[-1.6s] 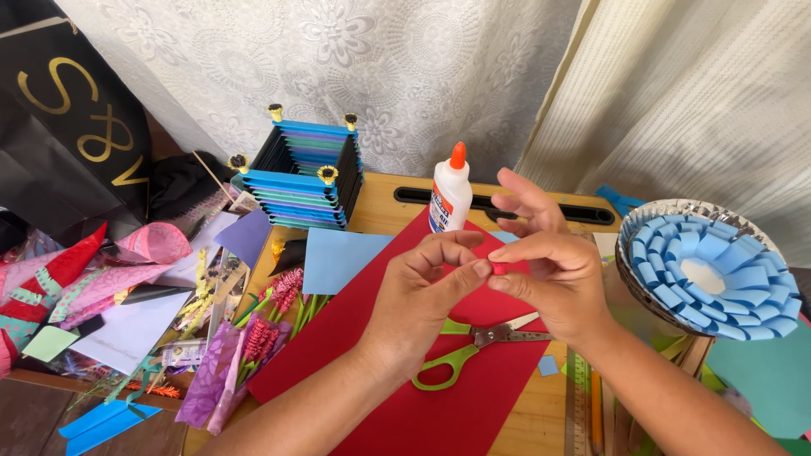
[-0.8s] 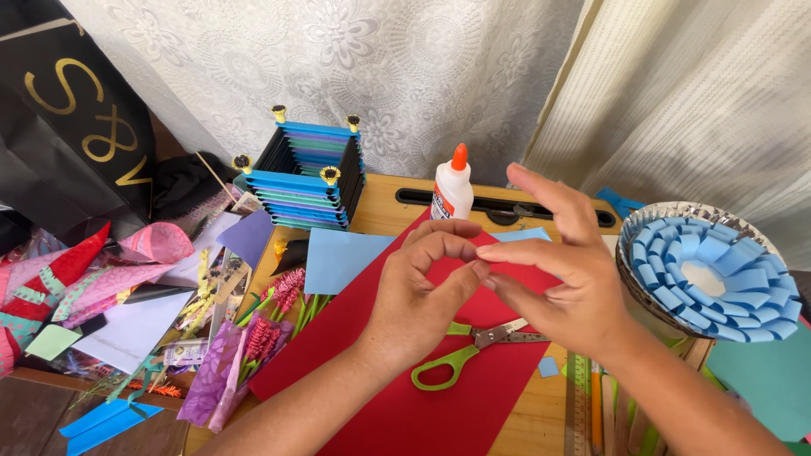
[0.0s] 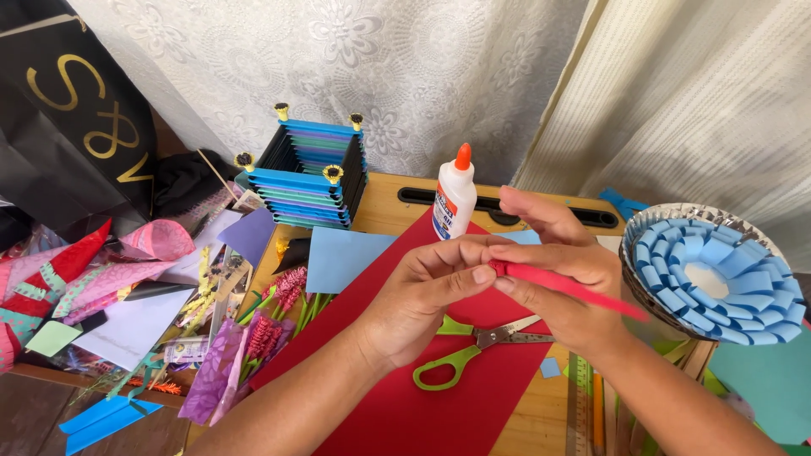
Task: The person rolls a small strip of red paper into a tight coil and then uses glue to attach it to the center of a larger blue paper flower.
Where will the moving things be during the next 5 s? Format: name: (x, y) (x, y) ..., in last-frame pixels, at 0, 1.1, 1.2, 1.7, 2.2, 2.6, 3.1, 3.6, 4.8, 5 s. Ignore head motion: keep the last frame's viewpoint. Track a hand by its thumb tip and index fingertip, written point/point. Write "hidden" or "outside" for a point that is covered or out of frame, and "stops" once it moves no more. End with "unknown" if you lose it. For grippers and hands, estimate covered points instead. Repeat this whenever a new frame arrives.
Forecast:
left hand: (488, 272)/(503, 268) (479, 271)/(470, 284) (479, 270)/(470, 283) (487, 271)/(483, 280) (499, 279)/(499, 283) (499, 280)/(513, 279) (494, 267)/(489, 265) (491, 267)/(485, 271) (499, 274)/(515, 269) (498, 272)/(506, 264)
right hand: (501, 277)/(496, 249) (500, 255)/(501, 260) (502, 255)/(500, 261) (504, 262)/(502, 264) (507, 281)/(505, 267) (503, 283)/(500, 269) (498, 259)/(503, 260) (503, 268)/(502, 258) (503, 292)/(504, 269) (500, 279)/(503, 259)

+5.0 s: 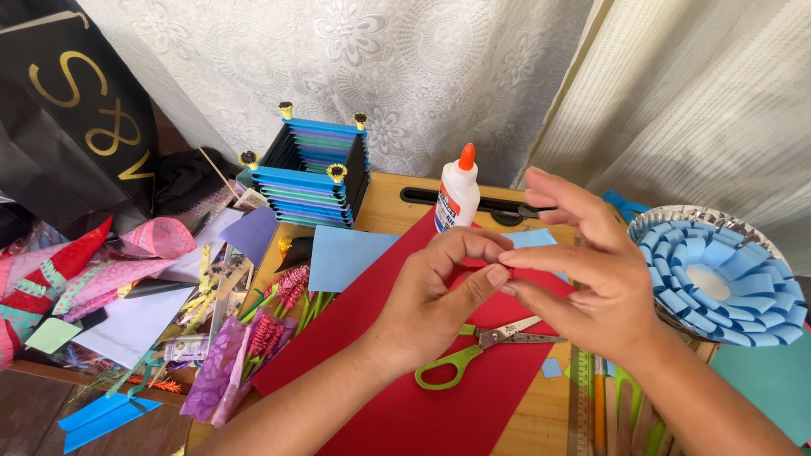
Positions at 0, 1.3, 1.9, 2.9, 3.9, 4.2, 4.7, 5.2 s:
red paper strip coil: (509, 272) (514, 272) (519, 277) (511, 262) (524, 295) (522, 294) (506, 273) (509, 279)
left hand: (502, 271)/(509, 263) (503, 270)/(499, 271) (508, 275)/(525, 277) (494, 266)/(495, 262) (514, 295)/(513, 299) (509, 294)/(528, 286) (495, 278)/(503, 269) (506, 287)/(503, 277)
right hand: (503, 278)/(506, 258) (515, 281)/(520, 263) (513, 291)/(519, 272) (522, 252)/(518, 251) (521, 306)/(529, 291) (515, 302)/(524, 290) (506, 278)/(543, 240) (501, 274)/(516, 271)

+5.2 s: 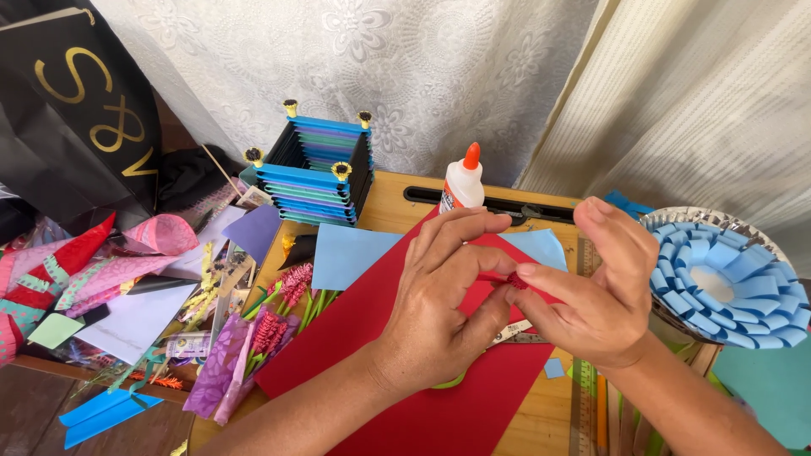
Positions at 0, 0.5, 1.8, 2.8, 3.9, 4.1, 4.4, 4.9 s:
red paper strip coil: (514, 279) (518, 269) (529, 288) (513, 274) (510, 275) (516, 272) (523, 279) (525, 286)
right hand: (506, 273)/(522, 270) (524, 257)/(526, 262) (525, 301)/(533, 284) (549, 257)/(528, 235) (519, 275)/(518, 254) (525, 266)/(520, 254) (532, 275)/(526, 268) (533, 284)/(524, 275)

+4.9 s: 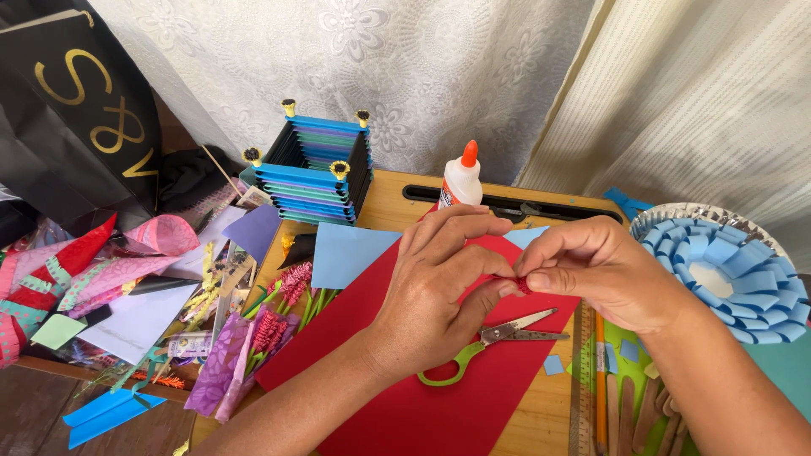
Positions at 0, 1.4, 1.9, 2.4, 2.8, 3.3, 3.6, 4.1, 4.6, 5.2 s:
red paper strip coil: (523, 285) (500, 258) (499, 257) (509, 255) (517, 272) (527, 302) (525, 312) (516, 296) (501, 264) (510, 267)
left hand: (512, 279)/(510, 277) (489, 257)/(490, 249) (493, 257)/(491, 250) (492, 258)/(490, 261) (495, 269)/(502, 273) (515, 299)/(518, 302) (521, 314)/(529, 304) (510, 301)/(512, 294) (490, 268)/(501, 257) (494, 269)/(497, 271)
right hand: (532, 282)/(523, 274) (514, 253)/(501, 233) (509, 257)/(502, 243) (519, 253)/(518, 234) (524, 272)/(522, 245) (530, 304)/(513, 260) (528, 318)/(497, 268) (518, 296)/(478, 221) (512, 263)/(492, 226) (518, 266)/(513, 257)

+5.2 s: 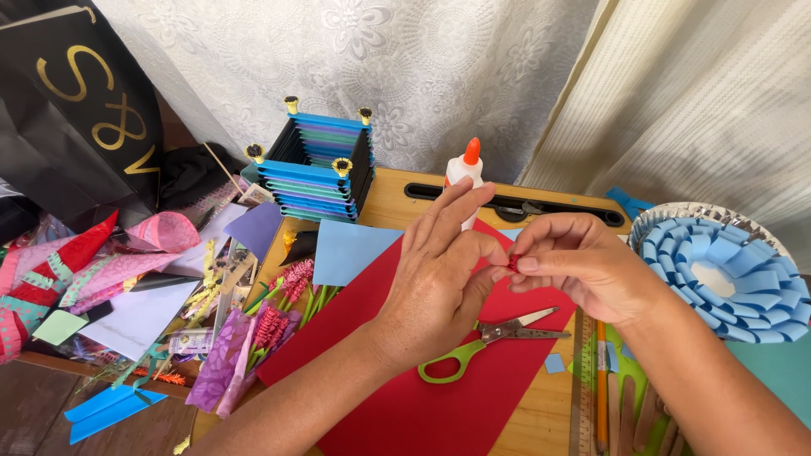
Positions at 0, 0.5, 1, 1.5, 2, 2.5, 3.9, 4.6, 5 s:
red paper strip coil: (513, 263) (519, 282) (516, 269) (500, 248) (497, 252) (498, 251) (491, 256) (504, 248) (509, 250)
left hand: (497, 265)/(500, 266) (505, 277)/(528, 267) (507, 272)/(515, 262) (498, 258)/(498, 243) (500, 262)/(491, 251) (500, 262)/(496, 263) (485, 248)/(492, 251) (503, 261)/(496, 238) (497, 259)/(499, 235)
right hand: (521, 262)/(515, 253) (527, 286)/(511, 267) (528, 274)/(496, 200) (513, 256)/(504, 224) (512, 254)/(507, 244) (513, 261)/(514, 255) (493, 253)/(499, 256) (505, 252)/(514, 242) (521, 255)/(516, 238)

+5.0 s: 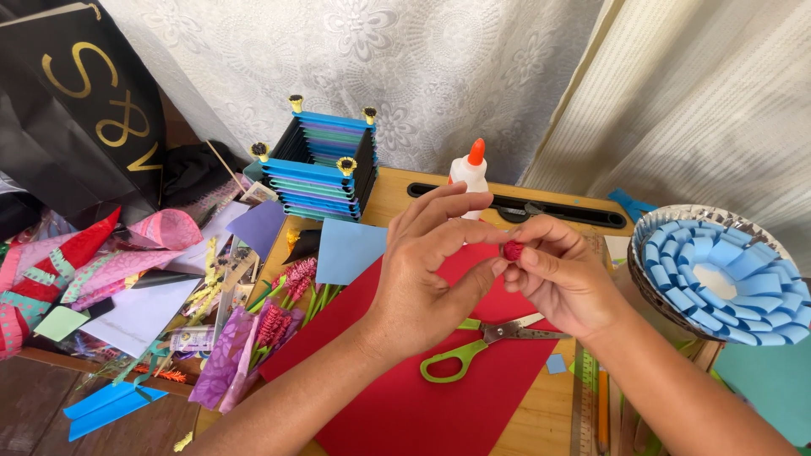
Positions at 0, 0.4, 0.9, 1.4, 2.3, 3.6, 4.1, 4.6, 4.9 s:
red paper strip coil: (512, 251) (538, 254) (562, 243) (702, 236) (752, 257) (700, 277) (706, 270) (716, 274) (713, 279)
left hand: (501, 260)/(503, 235) (514, 286)/(531, 246) (547, 257)/(562, 237) (712, 245)/(717, 234) (770, 255)/(770, 255) (698, 273)/(705, 243) (709, 259)/(710, 236) (684, 247)/(673, 218) (678, 237)/(671, 224)
right hand: (524, 256)/(518, 239) (546, 254)/(536, 244) (574, 242)/(565, 229) (705, 242)/(700, 227) (758, 260)/(739, 246) (725, 280)/(702, 269) (698, 290)/(699, 265) (709, 295)/(720, 266) (701, 297)/(716, 268)

